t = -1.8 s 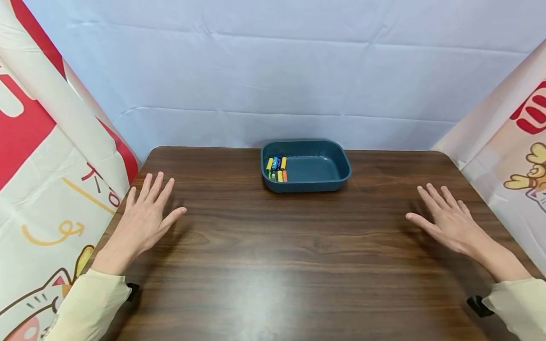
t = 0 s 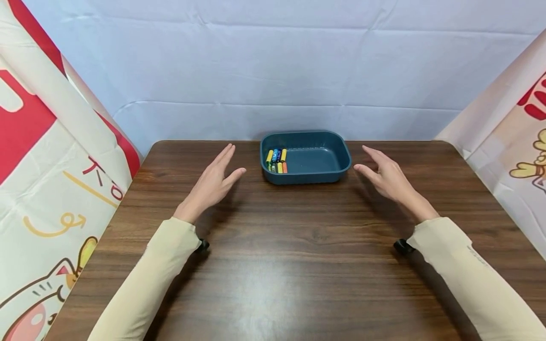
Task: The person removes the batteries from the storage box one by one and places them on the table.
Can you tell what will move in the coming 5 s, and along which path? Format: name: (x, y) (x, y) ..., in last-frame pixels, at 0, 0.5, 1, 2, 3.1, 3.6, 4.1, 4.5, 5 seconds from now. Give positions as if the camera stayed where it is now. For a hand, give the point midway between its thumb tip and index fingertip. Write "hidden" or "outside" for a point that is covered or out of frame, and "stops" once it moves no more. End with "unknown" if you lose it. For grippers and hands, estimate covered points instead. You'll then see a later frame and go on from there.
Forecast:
dark teal plastic storage box: (305, 157) (305, 157) (306, 158) (305, 159) (304, 170) (304, 176) (302, 180) (301, 185) (297, 192)
left hand: (246, 156) (261, 154) (268, 157) (271, 158) (268, 169) (266, 175) (265, 181) (263, 185) (257, 194)
right hand: (365, 156) (358, 156) (353, 158) (352, 159) (352, 172) (353, 178) (352, 184) (351, 188) (347, 198)

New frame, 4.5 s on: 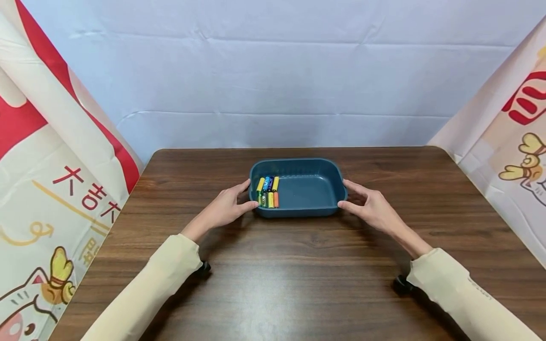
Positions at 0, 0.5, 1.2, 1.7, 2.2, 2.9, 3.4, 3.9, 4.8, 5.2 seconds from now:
dark teal plastic storage box: (298, 189) (294, 196) (286, 207) (281, 213) (277, 218) stops
left hand: (260, 190) (255, 198) (245, 213) (240, 220) (235, 227) stops
right hand: (347, 191) (343, 201) (337, 212) (333, 218) (330, 223) (328, 226) (327, 228) (314, 224) (264, 226) (259, 228)

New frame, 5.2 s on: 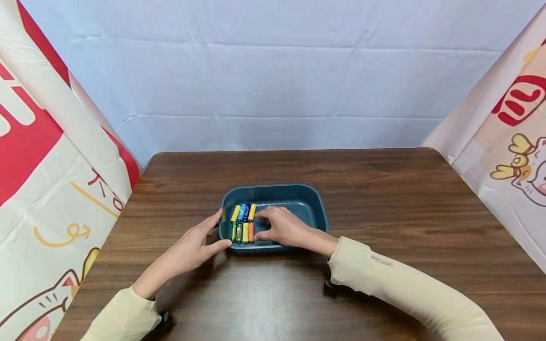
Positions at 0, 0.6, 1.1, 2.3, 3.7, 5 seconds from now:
orange battery: (252, 232) (255, 234) (257, 235) (258, 233) (346, 199) (339, 205)
right hand: (259, 227) (256, 232) (256, 234) (259, 233) (350, 199) (344, 206)

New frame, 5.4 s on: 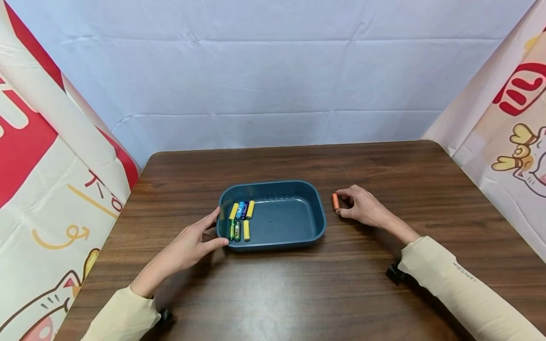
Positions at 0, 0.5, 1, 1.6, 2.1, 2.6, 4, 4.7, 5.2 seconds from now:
yellow battery: (250, 209) (250, 209) (250, 209) (250, 209) (250, 209) (250, 209) (250, 209) (253, 207) (259, 196)
right hand: (343, 202) (342, 201) (340, 190) (297, 185) (267, 196) (261, 203) (256, 209) (261, 208) (267, 200)

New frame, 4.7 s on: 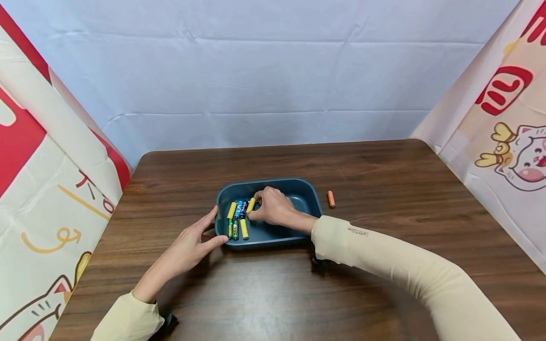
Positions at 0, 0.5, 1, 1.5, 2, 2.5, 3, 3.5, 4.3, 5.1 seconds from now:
yellow battery: (251, 206) (258, 194) (303, 173) (344, 185) (342, 197) stops
right hand: (258, 207) (266, 198) (307, 180) (349, 188) (348, 198) (346, 199) (346, 198) (346, 199) (312, 189) (253, 222)

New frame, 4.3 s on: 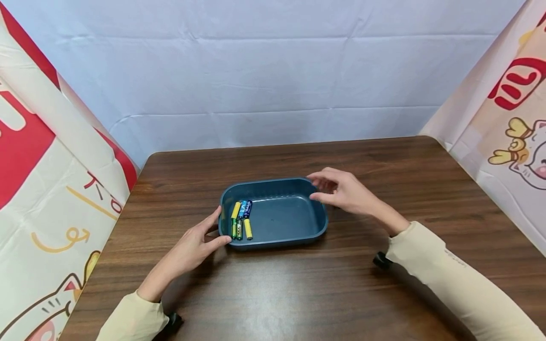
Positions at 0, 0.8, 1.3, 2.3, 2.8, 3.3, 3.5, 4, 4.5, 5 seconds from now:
yellow battery: (248, 228) (248, 228) (248, 228) (248, 229) (250, 228) (255, 226) (258, 217) (285, 193) (342, 172) (364, 182)
right hand: (316, 189) (257, 222) (255, 227) (253, 229) (254, 228) (260, 226) (264, 219) (291, 198) (346, 176) (368, 184)

